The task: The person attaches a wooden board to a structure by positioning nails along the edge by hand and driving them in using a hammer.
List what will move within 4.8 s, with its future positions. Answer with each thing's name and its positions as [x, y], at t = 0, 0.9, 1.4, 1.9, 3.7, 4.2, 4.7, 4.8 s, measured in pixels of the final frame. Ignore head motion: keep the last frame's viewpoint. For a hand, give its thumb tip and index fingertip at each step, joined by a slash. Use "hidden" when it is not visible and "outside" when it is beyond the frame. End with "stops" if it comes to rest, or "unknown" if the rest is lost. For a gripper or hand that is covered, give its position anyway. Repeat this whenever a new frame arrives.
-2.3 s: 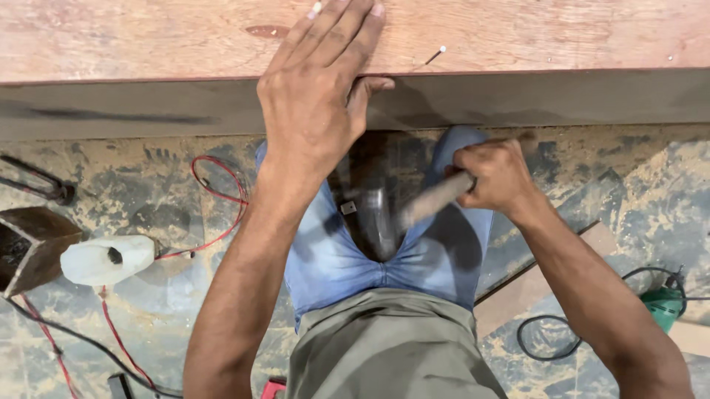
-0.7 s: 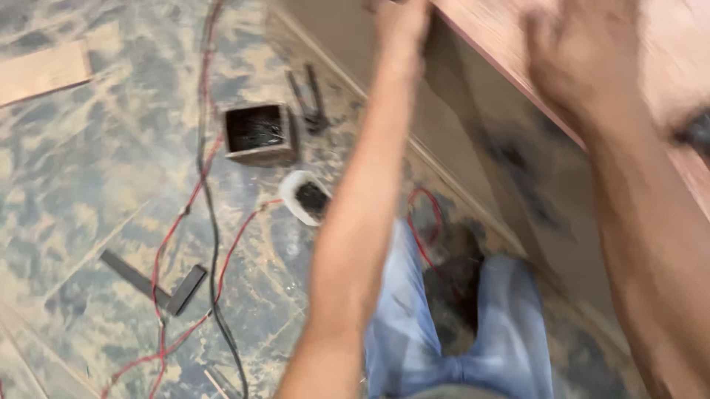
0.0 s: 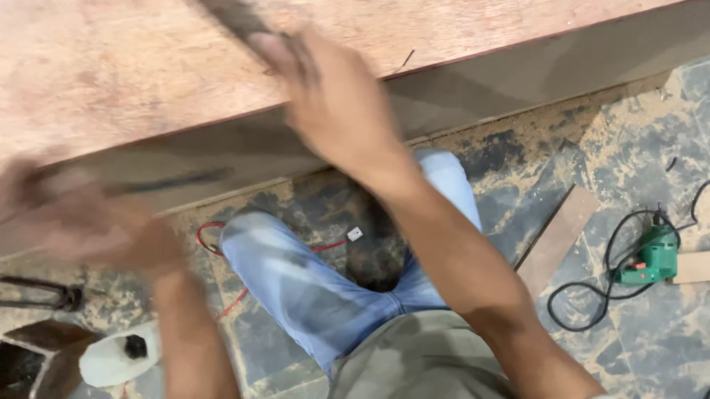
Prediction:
ball-peen hammer with wooden handle: [253, 31] [507, 92] [361, 13] [283, 9] [283, 9] [259, 30] [538, 95] [541, 103]
left hand: [183, 131]/[154, 114] [396, 73]/[397, 5] [323, 92]/[281, 54] outside outside outside [421, 69]/outside [417, 70]/[409, 5]
right hand: [281, 58]/[290, 61] [517, 120]/[517, 118] [369, 79]/[377, 48] outside outside [227, 44]/[257, 38] [538, 154]/[540, 159] [545, 157]/[546, 160]

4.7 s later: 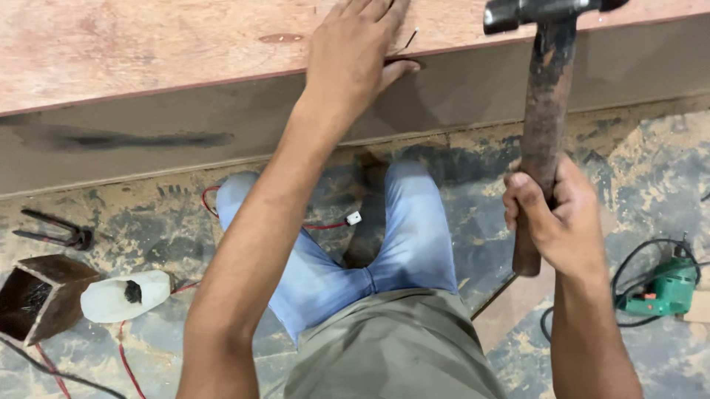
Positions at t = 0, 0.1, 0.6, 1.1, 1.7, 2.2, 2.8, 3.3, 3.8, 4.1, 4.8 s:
ball-peen hammer with wooden handle: [547, 111] [550, 120] [607, 64] [542, 87] [632, 85] [586, 95] [633, 136] [489, 103] [473, 110] [472, 108] [480, 111]
small steel nail: hidden hidden hidden hidden hidden hidden hidden [332, 23] [331, 42] [298, 44] [299, 51]
left hand: [413, 72]/outside [410, 72]/[405, 3] [392, 71]/outside [388, 74]/[389, 3] [384, 68]/outside unknown
right hand: [519, 176]/[522, 181] [528, 180]/[529, 183] [582, 122]/[592, 113] [515, 138]/[534, 132] [574, 138]/[567, 154] [513, 147]/[524, 135] [505, 145]/[520, 146] [495, 145]/[521, 127] [470, 157]/[490, 138] [465, 157]/[487, 140] [463, 160]/[482, 146]

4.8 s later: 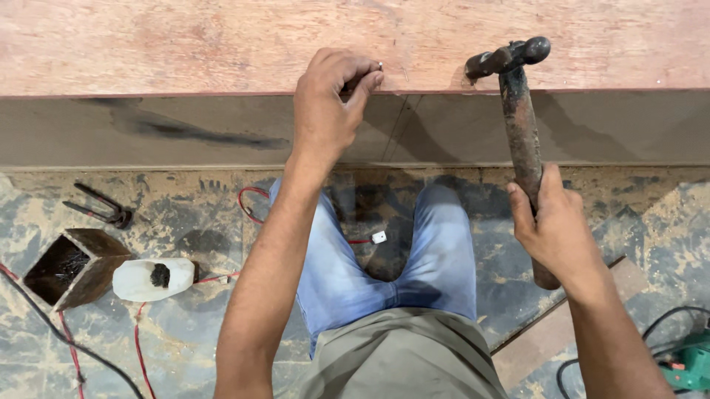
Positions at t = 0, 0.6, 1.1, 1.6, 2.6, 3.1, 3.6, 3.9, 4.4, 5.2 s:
ball-peen hammer with wooden handle: [524, 144] [547, 76] [514, 95] [528, 95] [517, 82] [527, 105] [541, 131] [588, 128] [650, 151] [629, 135]
left hand: [379, 73]/[372, 66] [378, 77]/[373, 68] [376, 75]/[372, 65] [376, 75]/[370, 67] [375, 79]/[373, 68] [379, 99]/[371, 58] [369, 94]/[374, 55] [436, 116]/[450, 61] [508, 95]/[491, 30] [369, 90]/[338, 25]
right hand: [511, 187]/[531, 176] [553, 139]/[583, 124] [533, 151]/[555, 130] [540, 148]/[564, 124] [523, 155]/[550, 145] [507, 162]/[527, 156] [526, 174]/[540, 179] [564, 174]/[574, 182] [612, 195]/[615, 205] [592, 193]/[595, 198]

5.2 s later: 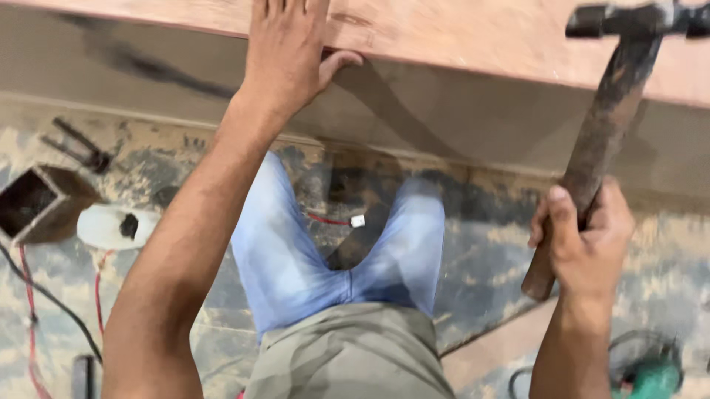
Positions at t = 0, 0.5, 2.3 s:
ball-peen hammer with wooden handle: [599, 131] outside hidden
left hand: [353, 56]/outside outside outside
right hand: [555, 186]/[559, 193] [231, 41]/outside unknown

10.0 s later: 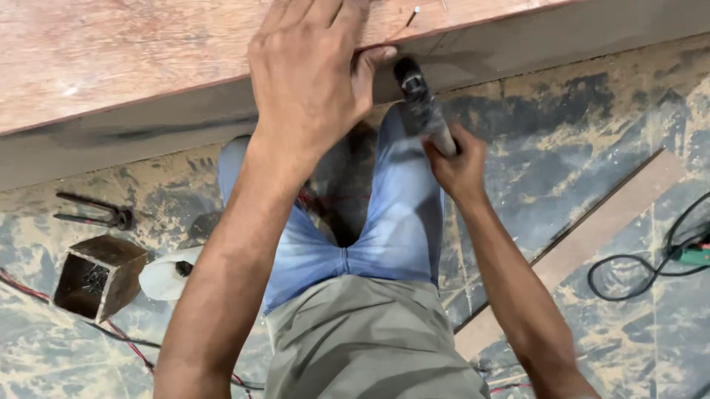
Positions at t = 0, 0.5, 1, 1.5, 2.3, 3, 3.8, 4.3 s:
ball-peen hammer with wooden handle: [433, 122] [703, 85] [544, 110] [682, 82] [588, 146] [486, 121] [610, 160] [502, 116]
left hand: [379, 60]/outside [379, 60]/outside [372, 65]/outside [373, 60]/outside [291, 93]/outside [281, 88]/outside [264, 88]/outside outside
right hand: [425, 145]/[434, 139] [615, 171]/[644, 161] [565, 156]/[599, 149] [602, 159]/[639, 126] [526, 183]/[547, 166] [495, 177]/[521, 151] [515, 200]/[521, 197] [470, 147]/[479, 144]

